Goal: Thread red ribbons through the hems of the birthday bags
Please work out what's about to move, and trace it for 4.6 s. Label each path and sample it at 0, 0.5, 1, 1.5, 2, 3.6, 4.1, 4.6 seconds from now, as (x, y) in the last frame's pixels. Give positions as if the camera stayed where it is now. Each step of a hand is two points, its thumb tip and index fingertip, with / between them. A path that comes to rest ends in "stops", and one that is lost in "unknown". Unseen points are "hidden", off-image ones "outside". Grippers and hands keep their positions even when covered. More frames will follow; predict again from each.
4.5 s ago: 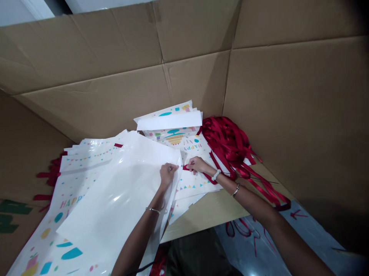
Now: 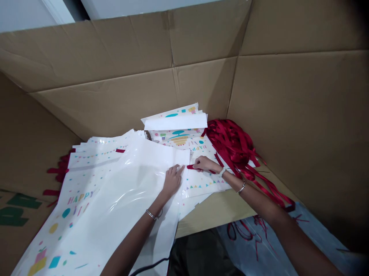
white glossy plastic bag: (122, 213) (122, 214) (122, 214) (123, 213) (122, 213) (138, 214) stops
red satin ribbon: (195, 167) (197, 166) (200, 164) (201, 163) (207, 159) hidden (186, 163) (184, 165)
thin metal threading rod: (228, 169) (214, 166) (200, 164) hidden hidden (154, 170) (150, 173) (144, 174)

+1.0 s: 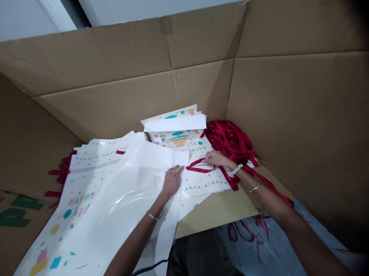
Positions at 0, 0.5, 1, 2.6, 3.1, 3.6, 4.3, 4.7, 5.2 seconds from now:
white glossy plastic bag: (122, 215) (122, 214) (122, 214) (138, 215) stops
red satin ribbon: (199, 165) (200, 164) (206, 160) hidden (185, 164) (183, 165) stops
thin metal threading rod: (199, 165) hidden hidden (153, 170) (150, 174) (143, 175) (141, 175) stops
left hand: (178, 176)/(183, 167) (178, 176)/(184, 167) (177, 176)/(183, 167) (175, 176)/(178, 167) stops
right hand: (201, 162)/(208, 165) (206, 164)/(213, 166) (209, 151)/(209, 151) unknown

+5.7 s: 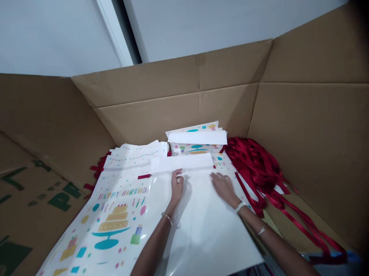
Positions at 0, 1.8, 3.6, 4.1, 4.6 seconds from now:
white glossy plastic bag: (199, 216) (196, 204) (198, 205) (198, 205) (200, 208)
red satin ribbon: (145, 176) (149, 177) (153, 176) stops
left hand: (180, 177)/(181, 170) (158, 176)/(155, 176) (154, 176)/(153, 178) (149, 176)/(149, 179) (145, 176)/(146, 174)

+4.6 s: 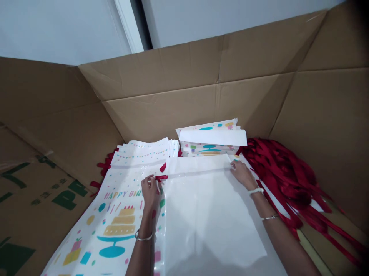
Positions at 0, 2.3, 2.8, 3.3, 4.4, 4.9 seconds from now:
white glossy plastic bag: (213, 216) (209, 224) (212, 222) (216, 220) stops
thin metal threading rod: (184, 174) (185, 171) (213, 159) stops
left hand: (154, 177)/(154, 175) (151, 162)/(151, 169) (157, 173)/(153, 177) (163, 176)/(163, 179) (157, 174)/(159, 178) (156, 177)/(158, 180)
right hand: (233, 169)/(231, 166) (227, 173)/(226, 170) (240, 169)/(239, 171) (237, 168)/(237, 170) (237, 168)/(238, 170) unknown

